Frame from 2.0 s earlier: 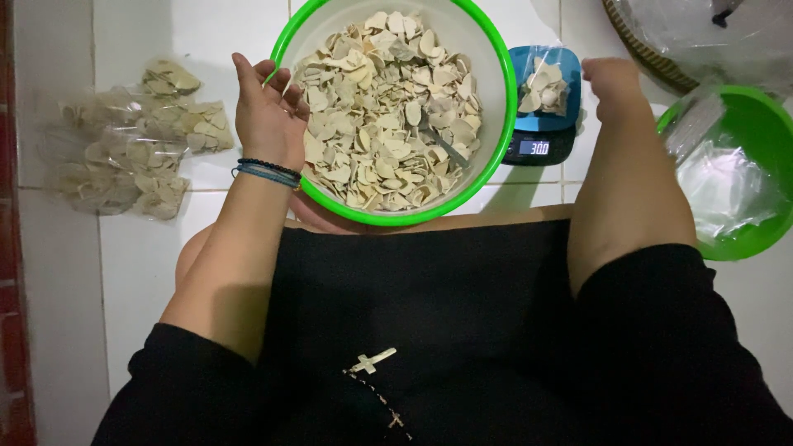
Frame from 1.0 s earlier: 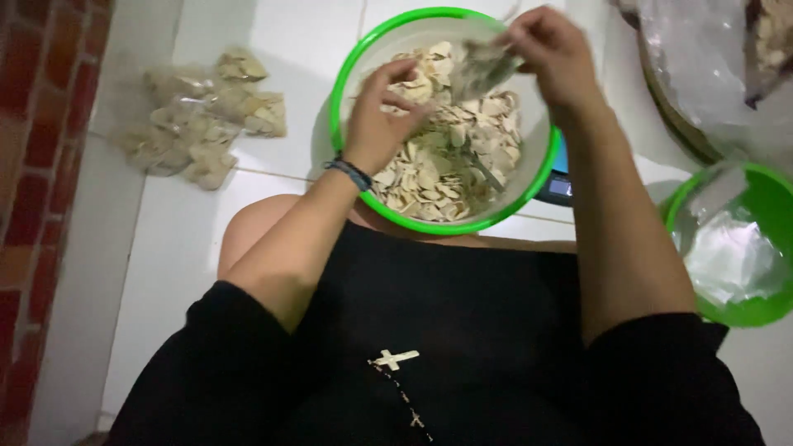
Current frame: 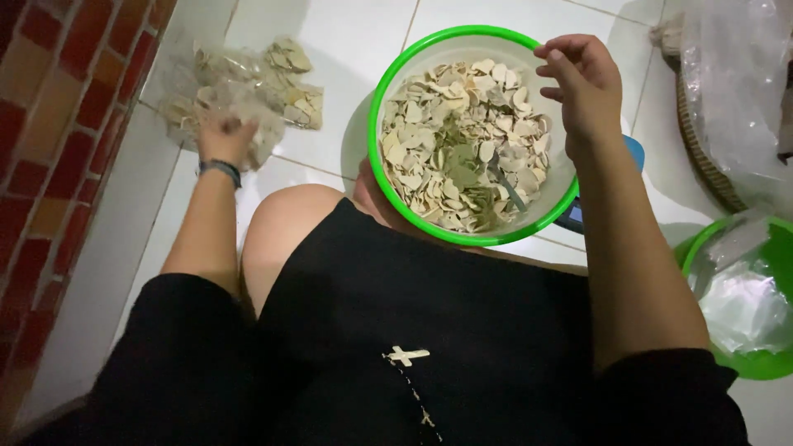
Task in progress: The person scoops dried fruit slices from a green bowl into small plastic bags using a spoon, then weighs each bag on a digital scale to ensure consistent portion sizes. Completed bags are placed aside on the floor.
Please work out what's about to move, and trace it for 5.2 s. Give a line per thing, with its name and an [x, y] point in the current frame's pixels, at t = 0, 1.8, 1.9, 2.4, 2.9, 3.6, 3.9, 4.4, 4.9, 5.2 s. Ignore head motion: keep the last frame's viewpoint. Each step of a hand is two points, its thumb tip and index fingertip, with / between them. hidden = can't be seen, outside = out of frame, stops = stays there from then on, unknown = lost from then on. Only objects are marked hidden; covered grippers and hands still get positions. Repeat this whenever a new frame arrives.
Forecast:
filled clear bag of dried slices: [238, 114] hidden hidden [259, 119] stops
small clear plastic bag: hidden [766, 320] outside [543, 70] [456, 97] [472, 131] [474, 129] [485, 164] [489, 83] [427, 96]
metal spoon: [506, 185] [506, 185] [506, 185] [506, 185] [508, 175] [537, 113] [532, 133] [465, 160] [476, 146] [482, 138]
left hand: [257, 116]/[240, 114] [286, 31]/[283, 33] [330, 33]/[320, 30] [500, 94]/[529, 97] [459, 90]/[462, 70] [463, 136]/[476, 109] [454, 136]/[465, 118] [486, 148]/[491, 146] [492, 127]/[454, 33] [429, 60]/[406, 51]
right hand: [553, 55]/[550, 51] [756, 317]/[763, 318] outside [531, 87]/[531, 98] [514, 176]/[534, 198] [592, 124]/[581, 122] [582, 135]/[579, 135] [518, 166]/[502, 154] [497, 133]/[496, 130] [460, 148]/[458, 159]

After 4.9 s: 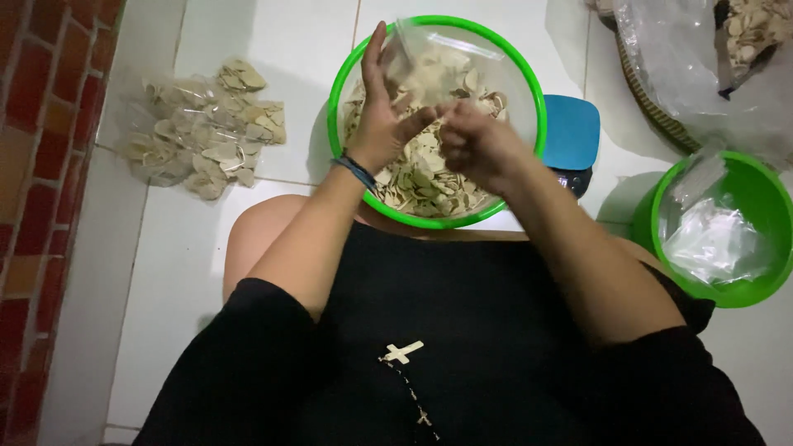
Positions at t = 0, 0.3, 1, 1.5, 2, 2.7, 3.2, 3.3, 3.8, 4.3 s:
small clear plastic bag: [424, 72] [370, 95] [350, 102] [352, 101] [377, 81] [368, 88] stops
metal spoon: [431, 135] [436, 126] [446, 105] [490, 105] [473, 136] [450, 132] [460, 143] [460, 143] [465, 144] [453, 148]
left hand: [434, 113]/[381, 30] [363, 60]/[342, 56] [302, 89]/[327, 88] [314, 85]/[340, 95] [330, 75]/[364, 73] [322, 76]/[352, 81] [322, 75]/[350, 83] [323, 73]/[352, 79] [324, 75]/[352, 81] [323, 75]/[347, 82]
right hand: [443, 118]/[442, 115] [412, 139]/[412, 149] [491, 90]/[478, 101] [520, 110]/[511, 106] [493, 133]/[468, 135] [477, 124]/[467, 125] [475, 142]/[462, 141] [475, 138]/[460, 144] [483, 136]/[469, 139] [479, 141]/[469, 142]

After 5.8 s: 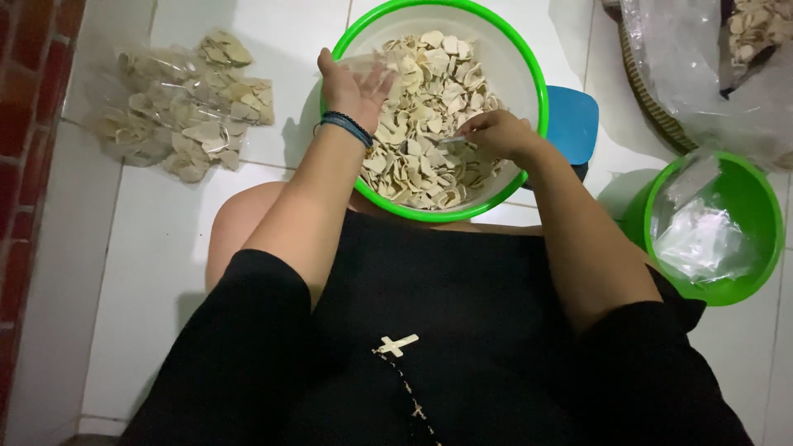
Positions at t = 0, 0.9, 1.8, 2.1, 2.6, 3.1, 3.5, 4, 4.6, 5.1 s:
small clear plastic bag: [368, 67] [409, 89] [363, 60] [358, 58] [353, 60] [404, 87] [402, 77] [351, 54] [352, 57] [350, 61]
metal spoon: [451, 140] [429, 76] [450, 131] [435, 133] [442, 113] [464, 86] [444, 47] [451, 111] [446, 129] [442, 116]
left hand: [320, 53]/[345, 63] [367, 68]/[400, 82] [316, 50]/[358, 49] [309, 50]/[343, 54] [308, 55]/[330, 71] [369, 71]/[391, 86] [375, 68]/[402, 70] [308, 53]/[341, 49] [307, 53]/[340, 50] [307, 58]/[337, 76]
right hand: [469, 131]/[457, 140] [472, 76]/[456, 70] [460, 125]/[449, 131] [456, 129]/[438, 133] [471, 110]/[460, 112] [502, 77]/[489, 87] [505, 57]/[476, 44] [473, 112]/[464, 102] [461, 126]/[448, 130] [466, 116]/[453, 118]

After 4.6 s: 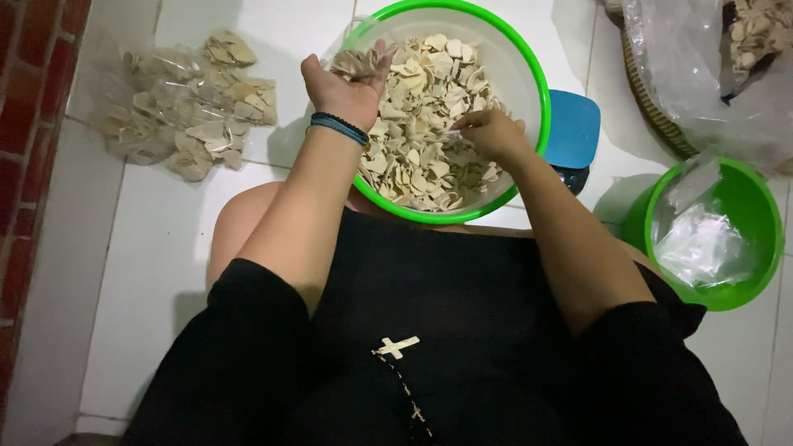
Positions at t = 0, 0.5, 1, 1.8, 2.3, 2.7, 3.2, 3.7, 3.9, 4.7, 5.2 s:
small clear plastic bag: [358, 59] [356, 64] [405, 86] [361, 57] [363, 58] [352, 63] [394, 82] [367, 58] [365, 61] [350, 61] [401, 84]
metal spoon: [450, 133] [447, 119] [472, 77] [456, 123] [444, 135] [437, 125] [473, 80] [484, 41] [475, 101] [444, 124] [481, 83]
left hand: [313, 56]/[346, 53] [313, 60]/[343, 79] [376, 74]/[394, 95] [317, 59]/[355, 41] [320, 57]/[356, 41] [308, 63]/[338, 59] [360, 67]/[385, 68] [317, 64]/[361, 47] [326, 63]/[373, 35] [304, 58]/[339, 53] [359, 68]/[399, 78]
right hand: [466, 130]/[452, 134] [471, 120]/[457, 122] [501, 75]/[487, 75] [461, 126]/[460, 120] [459, 133]/[445, 137] [457, 125]/[446, 127] [495, 77]/[486, 79] [541, 61]/[513, 50] [512, 95]/[494, 91] [465, 117]/[452, 123] [509, 78]/[494, 80]

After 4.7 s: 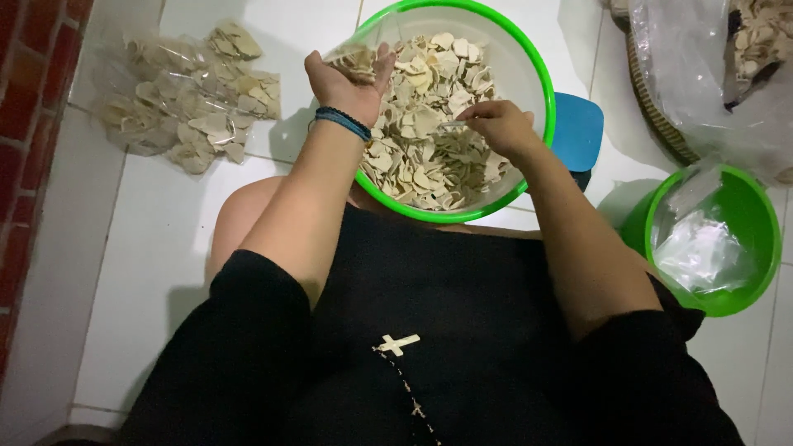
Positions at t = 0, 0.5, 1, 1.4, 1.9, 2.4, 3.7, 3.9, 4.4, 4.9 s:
small clear plastic bag: [358, 58] [408, 83] [404, 68] [376, 57] [395, 60] [395, 62] [467, 61] [463, 54] [461, 57] [420, 35]
metal spoon: [450, 124] [489, 84] [472, 39] [505, 94] [502, 158] [502, 161] [519, 171] [519, 171] [519, 171] [498, 160]
left hand: [313, 54]/[348, 49] [367, 65]/[406, 77] [374, 59]/[424, 51] [332, 57]/[371, 36] [357, 48]/[397, 38] [357, 52]/[400, 43] [467, 80]/[478, 56] [452, 69]/[469, 56] [451, 64]/[461, 59] [418, 48]/[421, 36]
right hand: [471, 117]/[458, 123] [518, 79]/[501, 82] [548, 55]/[506, 40] [547, 87]/[526, 89] [531, 155]/[528, 172] [531, 170]/[530, 179] [497, 79]/[510, 40] [485, 83]/[505, 46] [480, 80]/[505, 47] [521, 158]/[519, 174]

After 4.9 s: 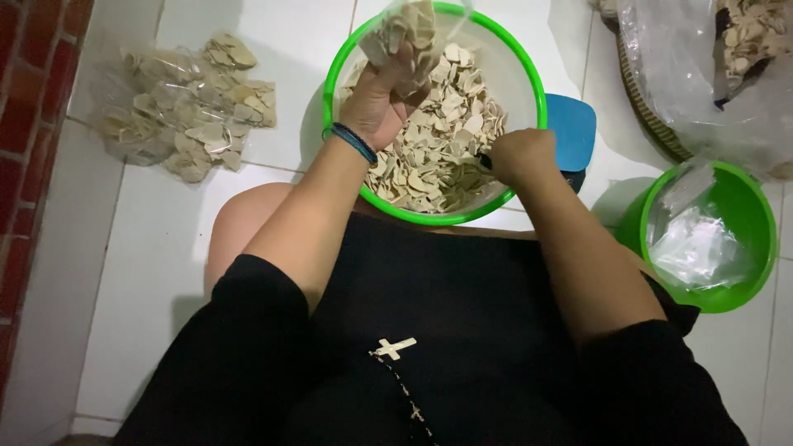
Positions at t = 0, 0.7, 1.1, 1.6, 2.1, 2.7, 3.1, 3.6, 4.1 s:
small clear plastic bag: [408, 42] [428, 66] [437, 74] [436, 83] [431, 75] [398, 51] [412, 53] [468, 66] [606, 91]
metal spoon: [489, 162] [516, 50] [507, 68] [507, 76] [524, 68] [499, 139] [482, 138] [501, 149] [521, 160]
left hand: [405, 55]/[409, 42] [444, 83]/[438, 75] [450, 88]/[429, 84] [444, 89]/[432, 77] [436, 80]/[418, 69] [394, 43]/[399, 36] [378, 40]/[404, 37] [443, 70]/[459, 60] [450, 77]/[453, 57]
right hand: [512, 159]/[511, 175] [556, 45]/[550, 56] [539, 64]/[536, 74] [531, 77]/[532, 79] [548, 68]/[549, 72] [539, 133]/[530, 149] [480, 136]/[492, 116] [501, 52]/[488, 45] [648, 70]/[640, 74]

